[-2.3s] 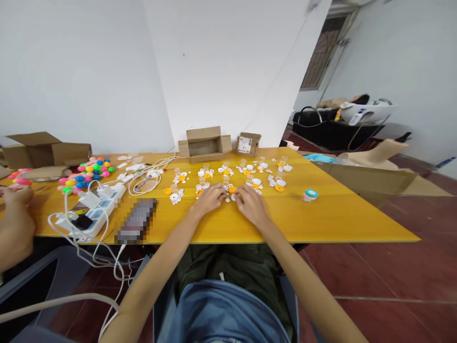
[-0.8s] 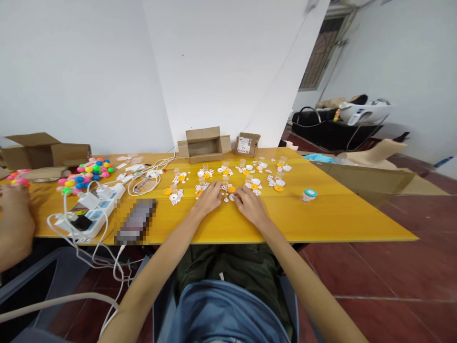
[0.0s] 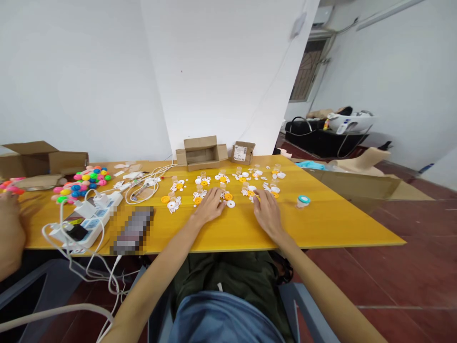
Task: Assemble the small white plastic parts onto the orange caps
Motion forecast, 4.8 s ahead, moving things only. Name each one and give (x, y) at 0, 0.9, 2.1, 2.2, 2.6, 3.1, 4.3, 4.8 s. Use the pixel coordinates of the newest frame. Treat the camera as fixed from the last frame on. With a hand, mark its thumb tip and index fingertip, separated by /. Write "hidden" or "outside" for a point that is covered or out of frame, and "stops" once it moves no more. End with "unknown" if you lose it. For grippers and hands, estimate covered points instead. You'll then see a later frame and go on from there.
pile of white parts with orange cap: (272, 191) (273, 188) (277, 186) hidden hidden hidden (287, 188) (287, 188)
right hand: (254, 197)/(248, 193) (258, 186)/(273, 179) (268, 184)/(272, 183) (270, 183)/(274, 182) (274, 180)/(278, 181) (275, 181)/(280, 180) (248, 187)/(247, 181) (236, 191)/(237, 191)

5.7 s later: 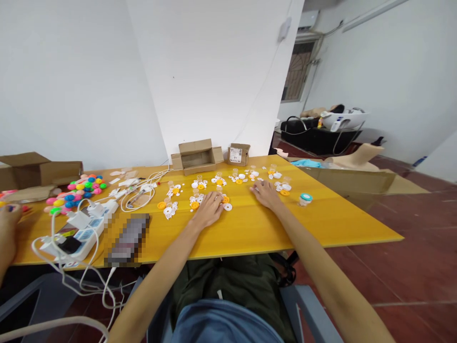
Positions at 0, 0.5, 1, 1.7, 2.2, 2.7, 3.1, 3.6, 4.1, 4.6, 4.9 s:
pile of white parts with orange cap: (226, 200) (225, 201) (221, 200) (221, 202) (219, 201) (214, 197) (215, 196) (226, 193) (231, 193) stops
left hand: (223, 205)/(224, 204) (222, 205)/(226, 199) (209, 191)/(212, 185) (211, 202)/(221, 196) (209, 198)/(217, 190) (205, 193)/(209, 186) (206, 193)/(211, 187) (208, 193)/(213, 189) (217, 205)/(223, 205) (225, 208)/(230, 205) (229, 209)/(233, 203)
right hand: (250, 189)/(250, 188) (249, 187)/(249, 187) (216, 206)/(217, 189) (213, 211)/(214, 196) (213, 212)/(214, 193) (209, 201)/(209, 194) (210, 197)/(211, 196) (221, 192)/(222, 191) (224, 192)/(227, 191) stops

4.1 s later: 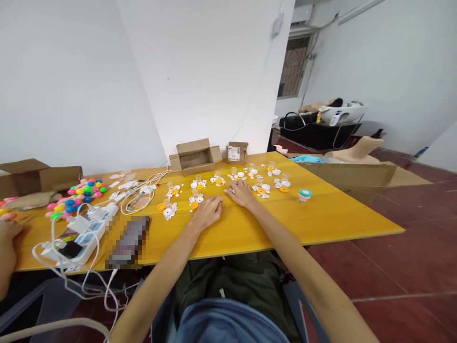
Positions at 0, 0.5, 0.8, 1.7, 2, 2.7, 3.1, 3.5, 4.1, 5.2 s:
teal-capped plastic gear toy: (305, 195) (305, 195) (305, 195) (305, 195) (305, 195) (305, 195) (305, 195) (304, 196) (302, 197) (254, 211)
left hand: (217, 204)/(223, 205) (225, 207)/(230, 204) (229, 208)/(233, 201) (228, 207)/(232, 200) (229, 207)/(232, 198) (231, 204)/(235, 196) (231, 205)/(235, 196) (232, 204)/(234, 198) (213, 196)/(213, 188) (212, 199)/(213, 189)
right hand: (224, 191)/(227, 191) (224, 192)/(226, 191) (225, 191)/(226, 191) (227, 185)/(225, 188) (232, 180)/(227, 184) (242, 175)/(233, 177) (250, 184)/(243, 185) (280, 186)/(280, 180) (292, 197)/(294, 194) (249, 215)/(247, 205)

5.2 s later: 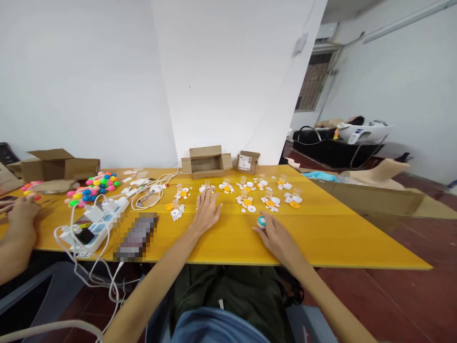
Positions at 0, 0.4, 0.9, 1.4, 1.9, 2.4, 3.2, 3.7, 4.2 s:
teal-capped plastic gear toy: (261, 222) (235, 221) (235, 220) (228, 210) (223, 204) (222, 204) (219, 200) (220, 202) (219, 206)
left hand: (220, 205)/(221, 195) (241, 225)/(243, 217) (235, 215)/(235, 222) (230, 207)/(230, 211) (223, 198)/(224, 202) (228, 200)/(228, 202) (224, 197)/(224, 199) (223, 200)/(223, 201) (228, 211)/(224, 204)
right hand: (256, 226)/(254, 215) (231, 227)/(231, 222) (231, 223)/(233, 222) (223, 215)/(228, 213) (221, 201)/(223, 199) (223, 199)/(223, 200) (229, 194)/(223, 200) (222, 199)/(221, 201) (222, 200)/(222, 201)

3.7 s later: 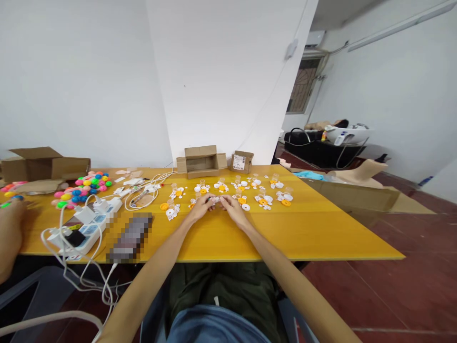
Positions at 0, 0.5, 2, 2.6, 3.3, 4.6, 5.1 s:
left hand: (218, 199)/(218, 200) (223, 210)/(218, 203) stops
right hand: (217, 198)/(215, 200) (217, 199)/(217, 200) (223, 202)/(221, 202) (217, 206)/(212, 205) (220, 208)/(214, 209) (221, 208)/(215, 210) (221, 205)/(215, 204)

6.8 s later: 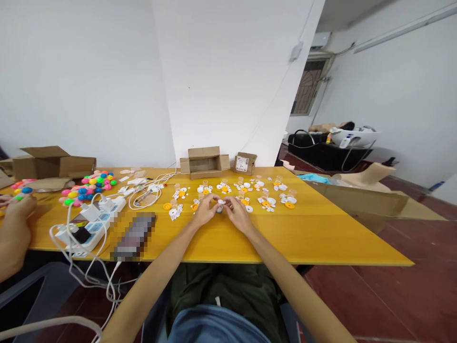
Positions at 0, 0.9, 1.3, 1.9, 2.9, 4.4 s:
right hand: (224, 206)/(220, 203) (223, 201)/(222, 207) (225, 201)/(228, 210) (225, 200)/(227, 210) (228, 195)/(227, 209) (230, 193)/(228, 203)

